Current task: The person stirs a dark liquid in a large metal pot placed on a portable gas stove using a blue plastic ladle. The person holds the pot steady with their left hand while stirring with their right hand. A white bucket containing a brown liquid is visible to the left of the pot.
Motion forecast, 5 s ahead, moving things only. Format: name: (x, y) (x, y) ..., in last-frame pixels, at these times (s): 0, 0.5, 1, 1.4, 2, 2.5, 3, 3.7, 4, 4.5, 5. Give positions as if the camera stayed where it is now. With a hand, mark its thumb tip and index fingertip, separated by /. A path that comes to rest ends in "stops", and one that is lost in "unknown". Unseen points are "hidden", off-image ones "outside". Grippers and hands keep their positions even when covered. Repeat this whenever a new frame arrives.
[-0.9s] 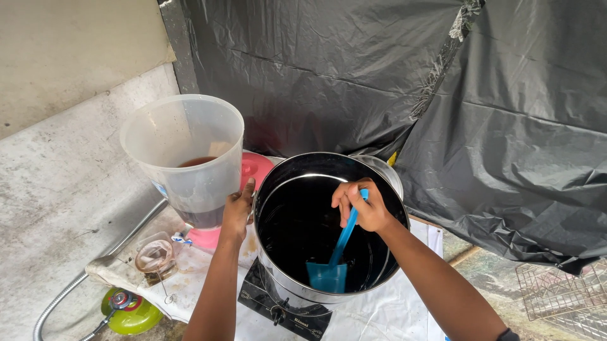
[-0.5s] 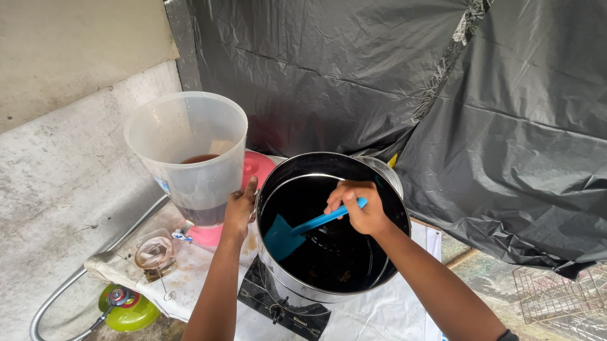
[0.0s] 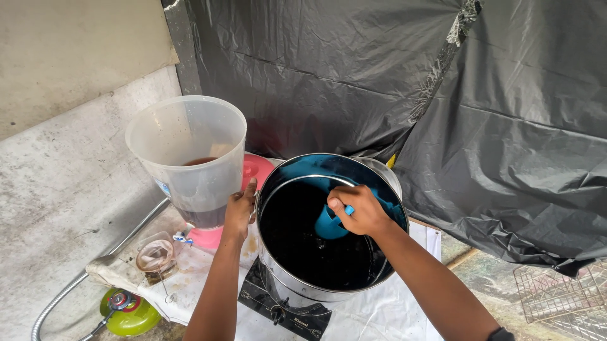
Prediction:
blue plastic ladle: (334, 220) (349, 245) (313, 239) (311, 220) (339, 223) (329, 238) (325, 211) (326, 202) (319, 209) (313, 212) (334, 217)
right hand: (330, 194)/(335, 211) (337, 186)/(331, 212) (351, 183)/(326, 201) (331, 189)/(327, 203) (331, 190)/(335, 207) (371, 162)/(351, 183) (397, 157)/(368, 174) (405, 160)/(375, 173) (378, 180)/(348, 187) (346, 196)/(327, 205) (335, 201)/(331, 209)

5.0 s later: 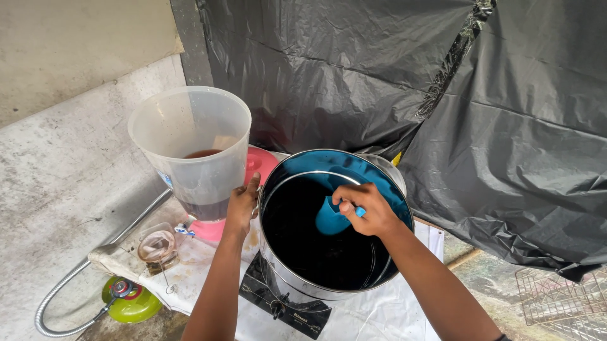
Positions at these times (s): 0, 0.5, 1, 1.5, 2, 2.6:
blue plastic ladle: (339, 215) (355, 236) (327, 240) (332, 213) (354, 233) (317, 235)
right hand: (340, 200)/(336, 207) (342, 195)/(334, 212) (378, 176)/(345, 201) (352, 183)/(339, 200) (348, 189)/(338, 208) (370, 183)/(338, 198)

